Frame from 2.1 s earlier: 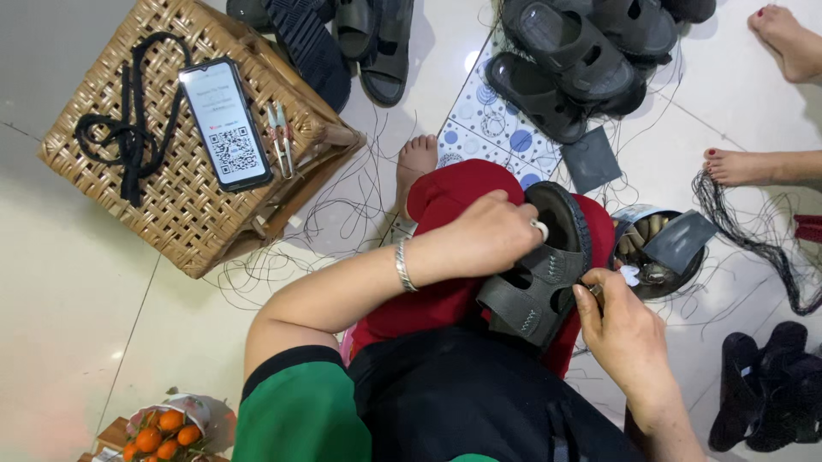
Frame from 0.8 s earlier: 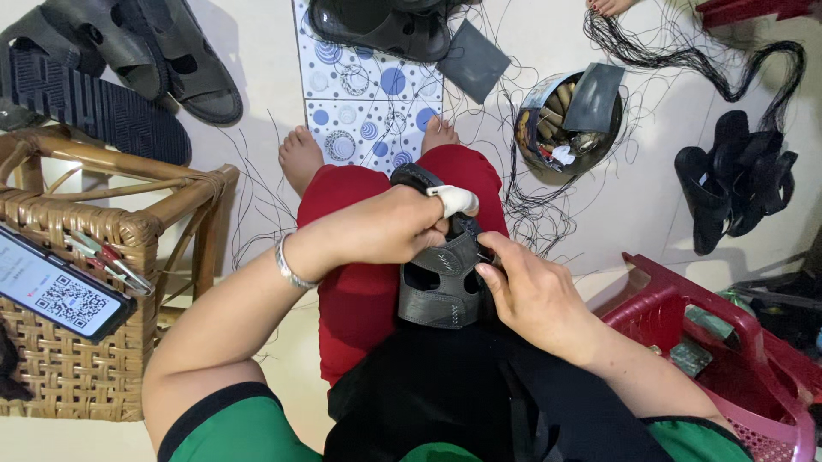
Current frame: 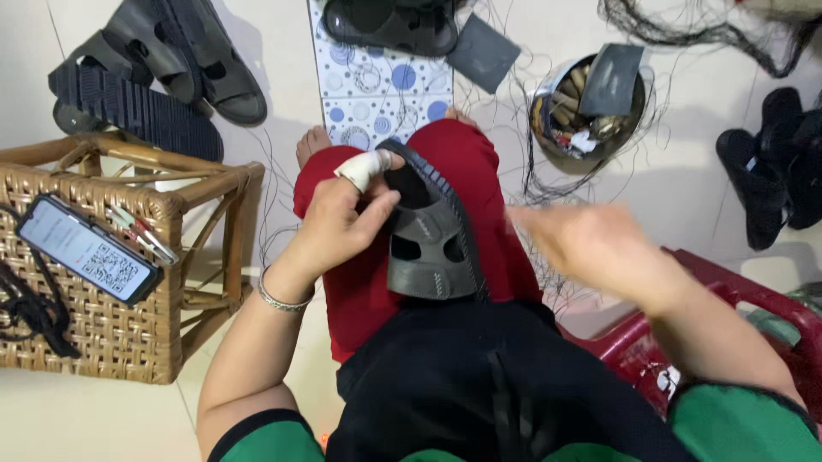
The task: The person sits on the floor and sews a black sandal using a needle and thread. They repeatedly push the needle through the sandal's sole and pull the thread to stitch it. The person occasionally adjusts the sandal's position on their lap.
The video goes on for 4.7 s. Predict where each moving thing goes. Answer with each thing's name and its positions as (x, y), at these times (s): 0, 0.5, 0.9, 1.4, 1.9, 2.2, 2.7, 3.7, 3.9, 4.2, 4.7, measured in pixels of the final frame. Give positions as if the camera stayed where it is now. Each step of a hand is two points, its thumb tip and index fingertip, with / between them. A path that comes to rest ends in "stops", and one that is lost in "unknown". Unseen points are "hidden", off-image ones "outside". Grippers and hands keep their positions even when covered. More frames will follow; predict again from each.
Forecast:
black sandal with stitched grey straps: (434, 231) (415, 223) (415, 223) (415, 223) (415, 223) (415, 223) (413, 226) (417, 226) (420, 214) (414, 215) (426, 223)
sewing awl needle with handle: hidden hidden hidden (496, 215) (528, 187) (548, 171) (498, 206) (450, 212) (468, 214) (470, 216) (462, 213)
left hand: (393, 202)/(399, 166) (334, 186)/(332, 186) (191, 188)/(191, 177) (399, 283)/(397, 262) (386, 188)/(339, 205) (288, 216)/(297, 208) (393, 192)/(387, 152) (418, 193)/(396, 180) (388, 209)/(361, 209) (408, 201)/(412, 200) (421, 205)/(414, 196)
right hand: (520, 243)/(498, 231) (493, 217)/(482, 199) unknown

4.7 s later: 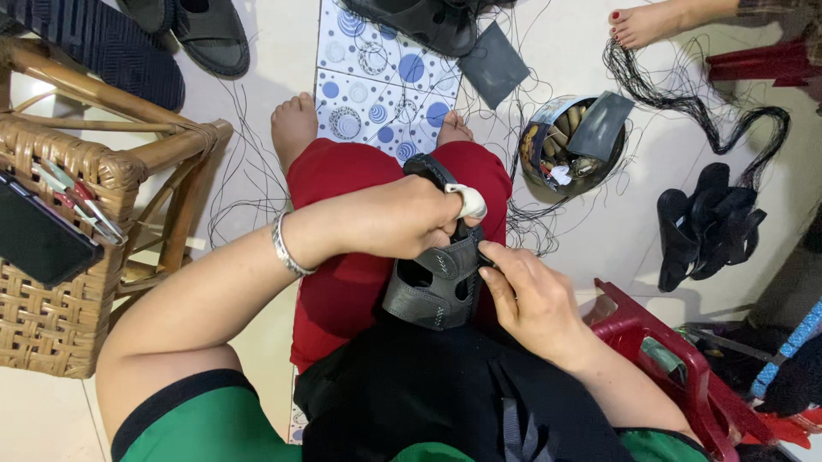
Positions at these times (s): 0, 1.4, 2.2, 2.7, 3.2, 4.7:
sewing awl needle with handle: (488, 261) hidden (517, 265) (521, 257) (525, 249) (490, 263)
black sewing thread: hidden (485, 247) (494, 267) (386, 210) hidden hidden
left hand: (449, 244)/(444, 233) (407, 231)/(399, 222) (124, 48)/(202, 62) (184, 70)/(206, 108) (460, 282)/(418, 220) (444, 233)/(432, 229)
right hand: (486, 273)/(485, 249) (501, 254)/(496, 238) (491, 265)/(484, 253) (513, 210)/(513, 226) (518, 269)/(490, 242) (480, 269)/(482, 245)

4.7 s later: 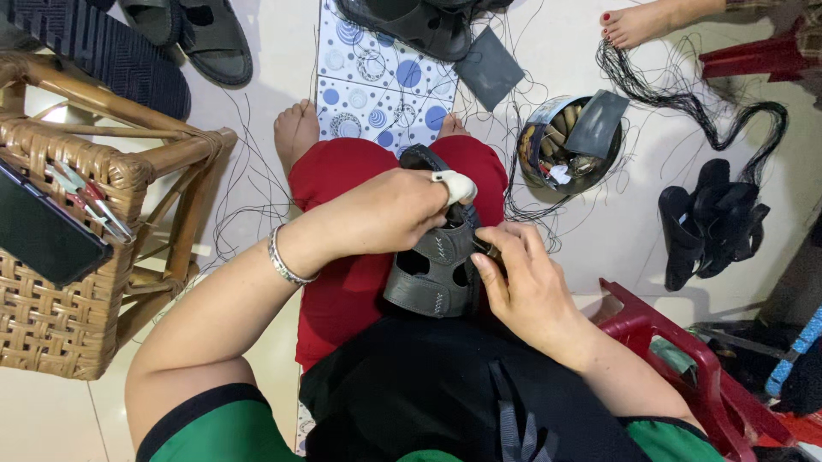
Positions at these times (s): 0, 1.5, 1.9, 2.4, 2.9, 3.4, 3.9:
sewing awl needle with handle: (488, 249) hidden (526, 263) (566, 236) (610, 208) (524, 237) (475, 234)
black sewing thread: hidden hidden (484, 265) (480, 248) (510, 233) hidden hidden
left hand: (442, 221)/(430, 217) (356, 207)/(376, 180) (438, 286)/(451, 270) (432, 204)/(384, 212) (223, 181)/(188, 179) (448, 229)/(438, 201) (456, 222)/(431, 202)

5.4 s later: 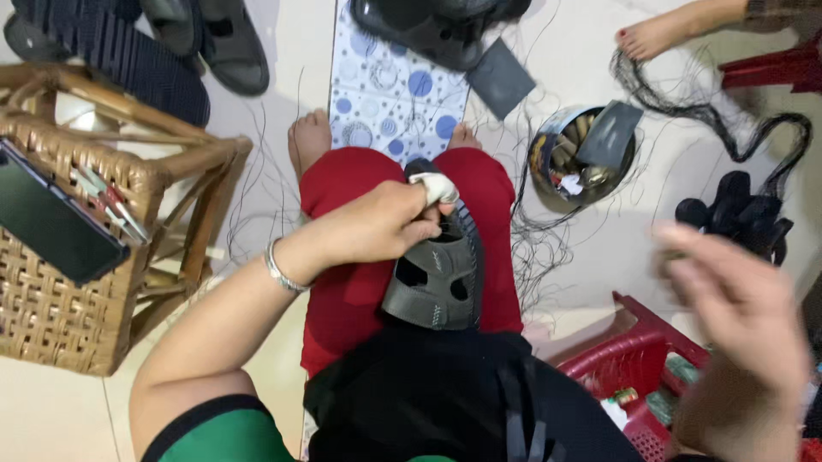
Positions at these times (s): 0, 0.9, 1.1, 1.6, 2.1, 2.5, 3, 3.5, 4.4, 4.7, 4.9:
sewing awl needle with handle: (673, 257) (535, 244) (532, 240) (484, 240) (498, 248) (502, 252) (614, 273) (593, 271) (773, 208) (660, 233) (543, 259)
black sewing thread: hidden hidden hidden hidden hidden hidden (528, 251) (512, 249) (500, 239) (501, 243) (502, 249)
left hand: (437, 225)/(423, 224) (463, 230)/(435, 199) (462, 230)/(430, 200) (464, 220)/(434, 195) (432, 252)/(410, 245) (451, 227)/(444, 221) (444, 227)/(435, 224) (418, 209)/(420, 189) (322, 155)/(320, 166) (314, 112)/(362, 145) (250, 47)/(321, 74)
right hand: (668, 265)/(651, 227) (530, 261)/(487, 242) (529, 258)/(488, 240) (483, 248)/(486, 234) (492, 254)/(493, 236) (489, 254)/(492, 237) (600, 291)/(584, 242) (561, 287)/(564, 289) outside/(821, 148) (606, 198)/(572, 181) (506, 259)/(498, 258)

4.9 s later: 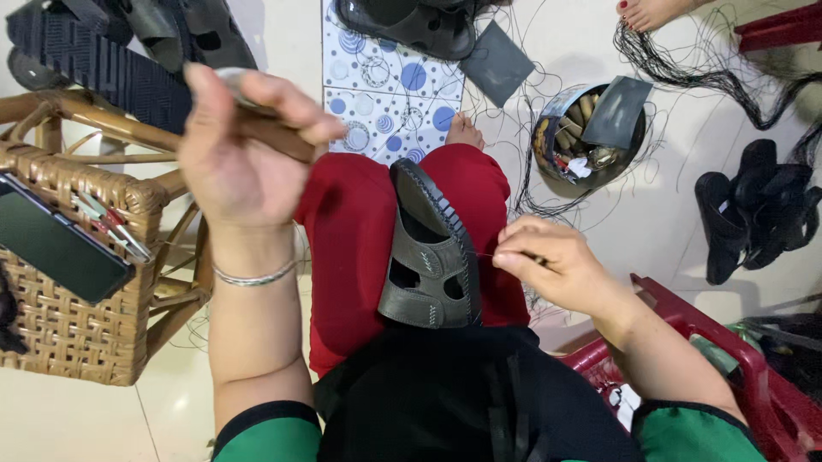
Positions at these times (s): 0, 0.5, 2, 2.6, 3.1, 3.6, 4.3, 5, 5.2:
black sandal with stitched grey straps: (432, 248) (432, 248) (411, 261) (432, 252) stops
sewing awl needle with handle: (537, 259) (593, 180) (488, 253) (521, 256) (547, 257) (558, 264) (788, 202) (537, 266) (561, 243)
black sewing thread: (485, 255) hidden hidden hidden (491, 252) (505, 250) (494, 254) (483, 258) (466, 259)
left hand: (205, 77)/(274, 99) (211, 113)/(219, 144) (423, 265)/(431, 260) (438, 235)/(437, 226) (388, 198)/(394, 168) (380, 200)/(379, 176) (252, 190)/(241, 173) (433, 249)/(421, 205) (428, 229)/(374, 236)
right hand: (498, 260)/(491, 260) (565, 168)/(561, 149) (477, 258)/(472, 234) (562, 282)/(532, 238) (511, 253)/(519, 245) (529, 245)/(522, 245) outside (498, 266)/(488, 272) (511, 242)/(491, 275)

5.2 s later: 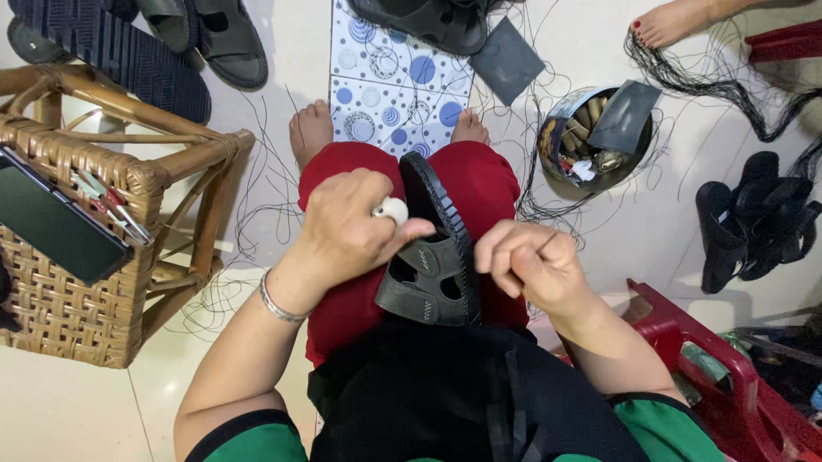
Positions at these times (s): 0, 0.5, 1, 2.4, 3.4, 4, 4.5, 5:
sewing awl needle with handle: (566, 246) (622, 196) (530, 239) (481, 234) (480, 240) (531, 252) (516, 239) (735, 182)
black sewing thread: (470, 258) (512, 235) hidden hidden hidden (491, 243) (489, 239) hidden
left hand: (433, 226)/(378, 231) (208, 185)/(196, 187) (448, 233)/(445, 202) (462, 224)/(429, 204) (446, 234)/(434, 227) (437, 220)/(434, 218) (405, 225)/(411, 209) (392, 262)/(380, 255)
right hand: (516, 243)/(494, 275) (606, 197)/(617, 147) (533, 264)/(490, 239) (489, 248)/(487, 233) (487, 253)/(480, 231) (522, 248)/(511, 249) (513, 238)/(501, 219) (760, 139)/(761, 143)

